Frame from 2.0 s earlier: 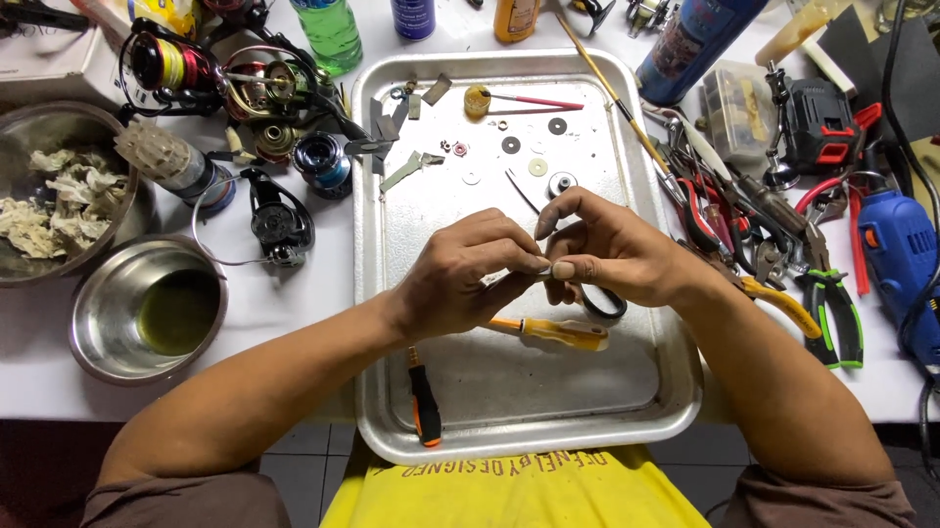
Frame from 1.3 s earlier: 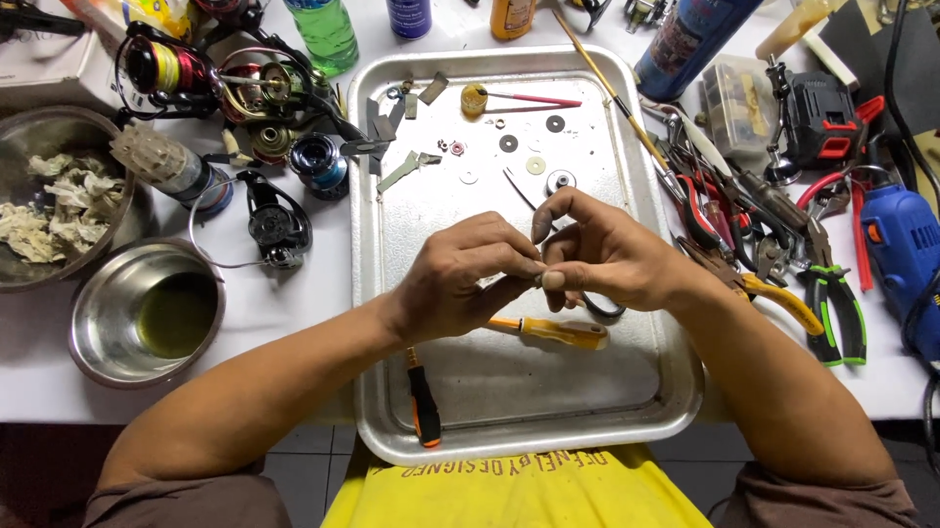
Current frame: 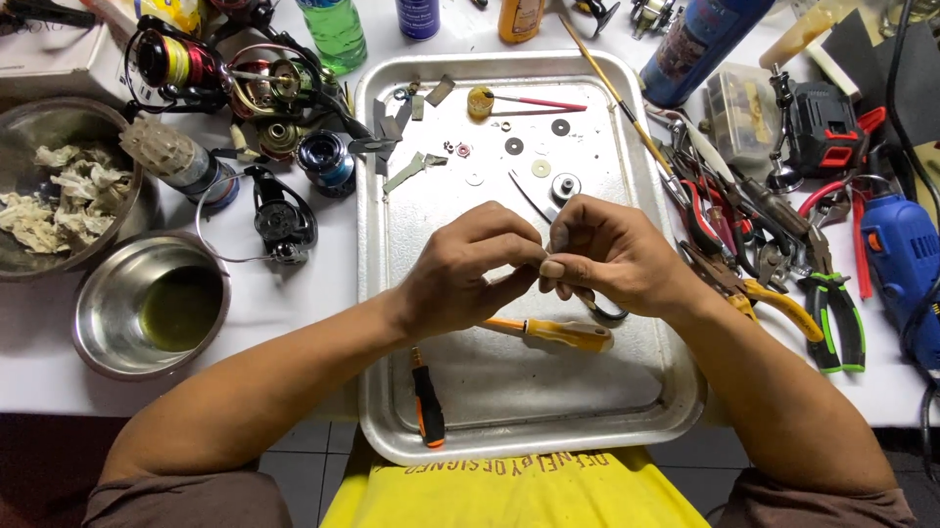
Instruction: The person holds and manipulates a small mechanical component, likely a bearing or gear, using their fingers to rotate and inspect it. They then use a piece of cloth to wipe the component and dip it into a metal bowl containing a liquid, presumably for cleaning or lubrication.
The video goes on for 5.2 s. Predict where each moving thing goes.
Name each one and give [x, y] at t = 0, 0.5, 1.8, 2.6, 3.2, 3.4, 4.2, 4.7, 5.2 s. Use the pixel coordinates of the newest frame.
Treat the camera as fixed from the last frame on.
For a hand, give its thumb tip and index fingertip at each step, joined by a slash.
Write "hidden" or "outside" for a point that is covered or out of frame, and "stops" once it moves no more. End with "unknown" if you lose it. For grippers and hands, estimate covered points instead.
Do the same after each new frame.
right hand: [545, 267]/[549, 252] [552, 262]/[550, 245] [545, 272]/[541, 240] [559, 277]/[545, 243] [567, 261]/[570, 250] [555, 258]/[559, 255] [545, 259]/[541, 259] [544, 265]/[538, 262] [543, 276]/[533, 273]

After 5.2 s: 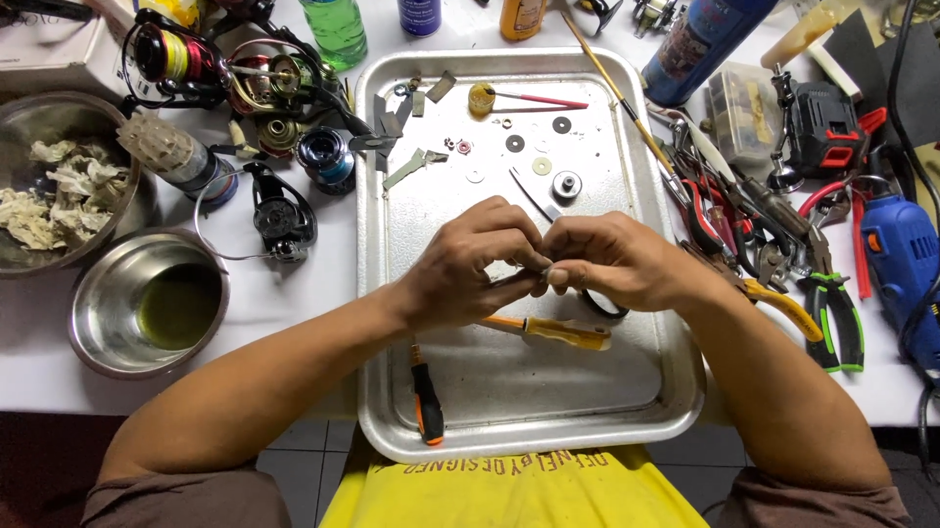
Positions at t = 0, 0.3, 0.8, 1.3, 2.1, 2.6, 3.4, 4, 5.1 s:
right hand: [546, 276]/[535, 273] [543, 282]/[532, 279] [545, 296]/[540, 293] [543, 293]/[538, 297] [545, 283]/[544, 282] [548, 286]/[544, 284] [545, 285]/[545, 281] [539, 287]/[545, 283] [544, 275]/[545, 280]

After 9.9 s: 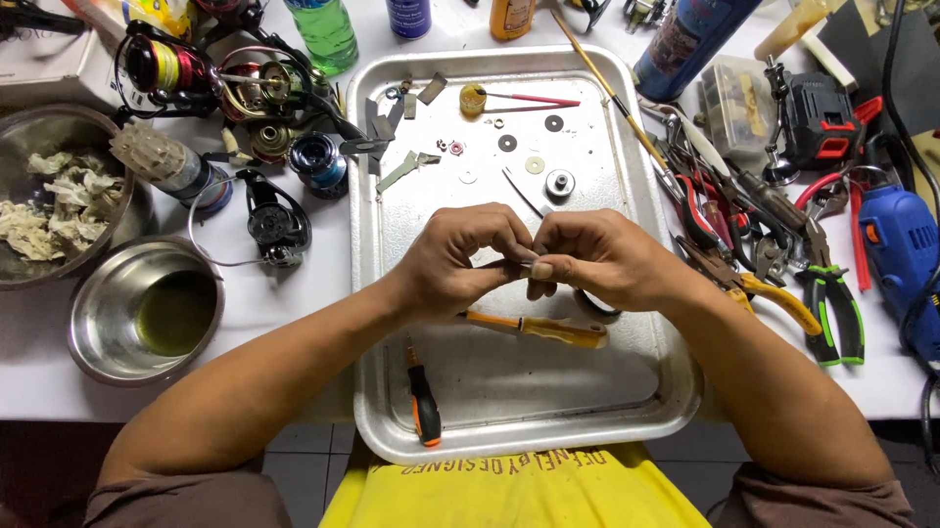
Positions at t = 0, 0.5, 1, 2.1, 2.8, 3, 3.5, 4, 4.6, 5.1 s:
right hand: [525, 274]/[533, 276] [530, 277]/[536, 276] [522, 283]/[537, 279] [533, 271]/[537, 277] [531, 273]/[538, 279] [529, 273]/[535, 277] [522, 278]/[534, 276] [529, 274]/[532, 278] [529, 269]/[531, 279] [562, 269]/[559, 273]

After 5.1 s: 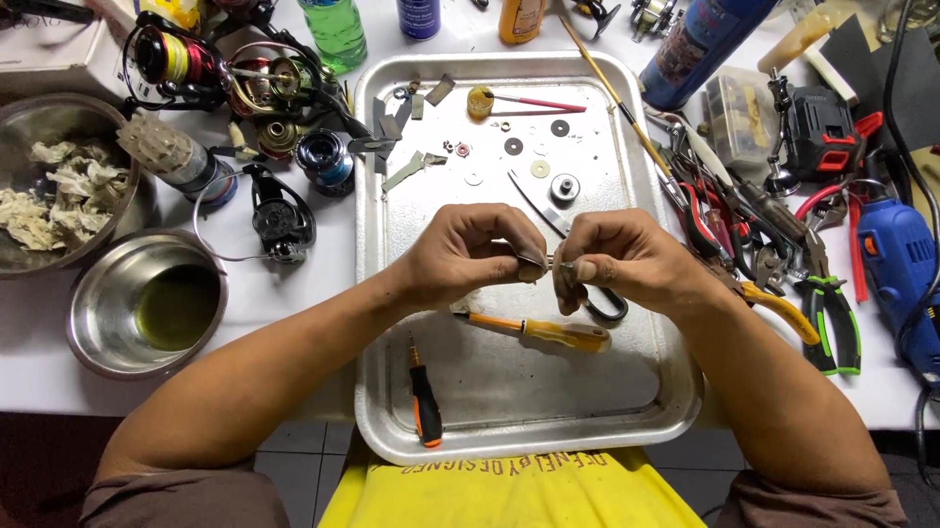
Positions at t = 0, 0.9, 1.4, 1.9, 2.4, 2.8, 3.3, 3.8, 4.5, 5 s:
small metal pinion shaft: [554, 264] [546, 263] [542, 271] [538, 282] [546, 282] [541, 279] [542, 277] [544, 276] [543, 274] hidden
small folded piece of gray sandpaper: [529, 261] [533, 263] [531, 271] [529, 279] [536, 281] [533, 276] stops
left hand: [533, 271]/[536, 260] [532, 268]/[537, 263] [541, 270]/[533, 274] [545, 282]/[534, 286] [544, 281]/[535, 283] [548, 270]/[544, 280] [541, 264]/[542, 270] [540, 268]/[533, 276] stops
right hand: [571, 272]/[567, 276] [550, 262]/[555, 272] [544, 270]/[535, 282] [537, 286]/[534, 295] [549, 285]/[541, 301] [538, 286]/[541, 292] [536, 282]/[545, 280] [545, 281]/[541, 285] stops

